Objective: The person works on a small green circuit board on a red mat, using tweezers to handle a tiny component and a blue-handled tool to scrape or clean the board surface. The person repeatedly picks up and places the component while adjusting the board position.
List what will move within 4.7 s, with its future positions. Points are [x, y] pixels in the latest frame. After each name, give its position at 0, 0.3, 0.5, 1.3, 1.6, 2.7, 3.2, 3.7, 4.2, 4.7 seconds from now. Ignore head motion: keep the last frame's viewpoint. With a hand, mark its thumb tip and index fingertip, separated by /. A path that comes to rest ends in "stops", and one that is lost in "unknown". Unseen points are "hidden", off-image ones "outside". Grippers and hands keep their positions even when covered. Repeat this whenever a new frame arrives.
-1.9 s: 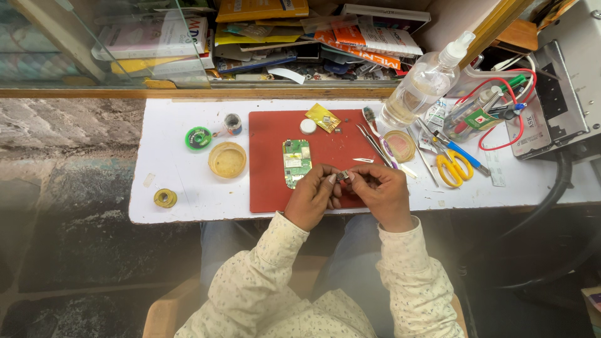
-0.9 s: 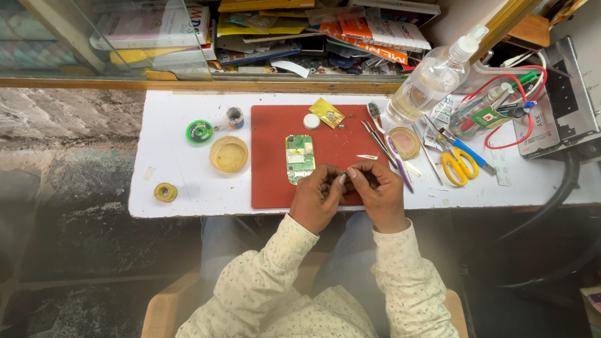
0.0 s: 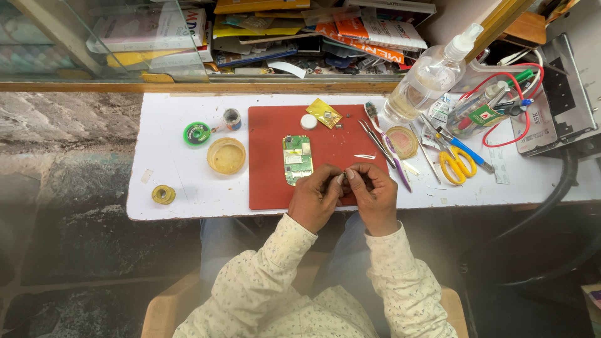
small silver metal connector: [344, 176] [344, 175] [346, 172] [342, 172] [341, 175] [325, 172] [328, 173] [328, 171] [324, 167] [325, 165]
left hand: [341, 177]/[342, 178] [341, 179]/[340, 179] [338, 181]/[341, 175] [333, 188]/[335, 179] [313, 193]/[307, 181] [323, 175]/[321, 173] [324, 175]/[324, 173] [324, 174]/[325, 174] [321, 169]/[320, 169] [320, 168]/[319, 167]
right hand: [350, 172]/[347, 173] [349, 170]/[346, 170] [351, 168]/[349, 167] [346, 168]/[344, 169] [345, 172]/[344, 173] [332, 170]/[329, 168] [332, 169]/[332, 168] [333, 169]/[331, 168] [361, 146]/[361, 141] [365, 142]/[361, 136]

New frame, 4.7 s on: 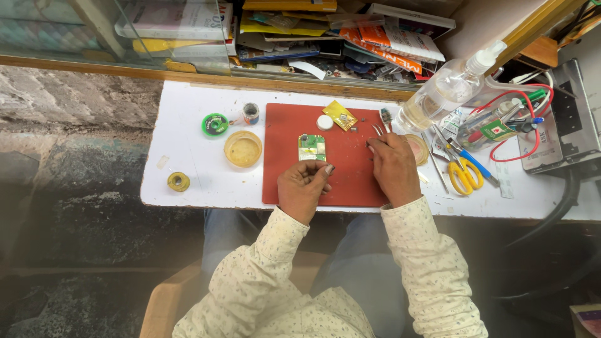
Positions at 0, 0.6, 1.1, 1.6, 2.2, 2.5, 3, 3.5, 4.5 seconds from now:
small silver metal connector: [333, 166] [332, 165] [329, 163] [329, 166] [328, 150] [321, 154] [320, 158] stops
left hand: [329, 169]/[327, 168] [327, 166]/[329, 165] [326, 165]/[328, 163] [324, 168]/[326, 164] [314, 180]/[312, 171] [316, 185]/[310, 174] stops
right hand: [374, 147]/[371, 140] [337, 167]/[335, 164] [335, 164]/[333, 163] [337, 165]/[334, 164] [335, 150]/[335, 150] [327, 151]/[327, 150] [325, 155]/[325, 150] [326, 164]/[325, 156] [326, 165]/[326, 159]

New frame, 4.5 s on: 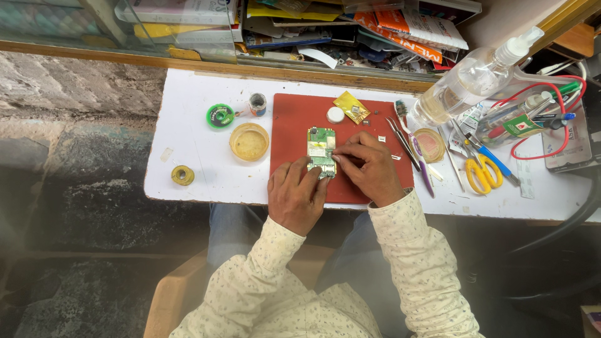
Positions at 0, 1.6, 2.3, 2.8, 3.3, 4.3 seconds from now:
small silver metal connector: [330, 153] [329, 154] [331, 157] [339, 158] [344, 162] [355, 169]
left hand: [325, 180]/[319, 169] [324, 181]/[319, 170] [324, 178]/[318, 166] [324, 177]/[318, 165] [329, 178]/[327, 171] [311, 177]/[309, 170]
right hand: [336, 157]/[337, 151] [335, 158]/[335, 151] [335, 160]/[337, 152] [345, 160]/[348, 154] [361, 173]/[365, 170] [470, 229]/[476, 222]

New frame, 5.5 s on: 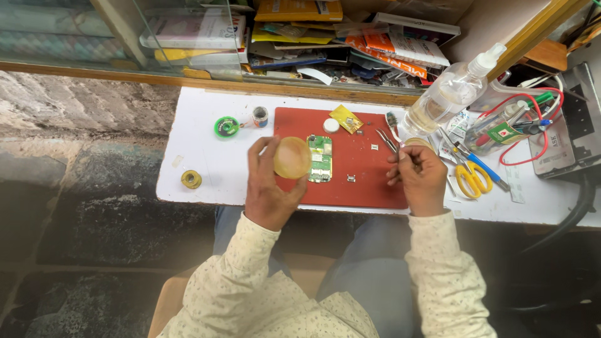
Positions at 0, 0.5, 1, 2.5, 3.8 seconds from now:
thin silver scalpel blade: [398, 153] [356, 171] [341, 172] [360, 179] [361, 183]
round yellowish flux tub: [290, 158] [323, 172] [327, 176] [246, 160] [246, 160]
left hand: [304, 178]/[277, 136] [325, 194]/[322, 148] [322, 201]/[328, 154] [351, 209]/[346, 184] [351, 209]/[345, 185]
right hand: [401, 155]/[399, 156] [360, 178]/[358, 168] [347, 180]/[345, 169] [365, 186]/[366, 180] [365, 191]/[366, 185]

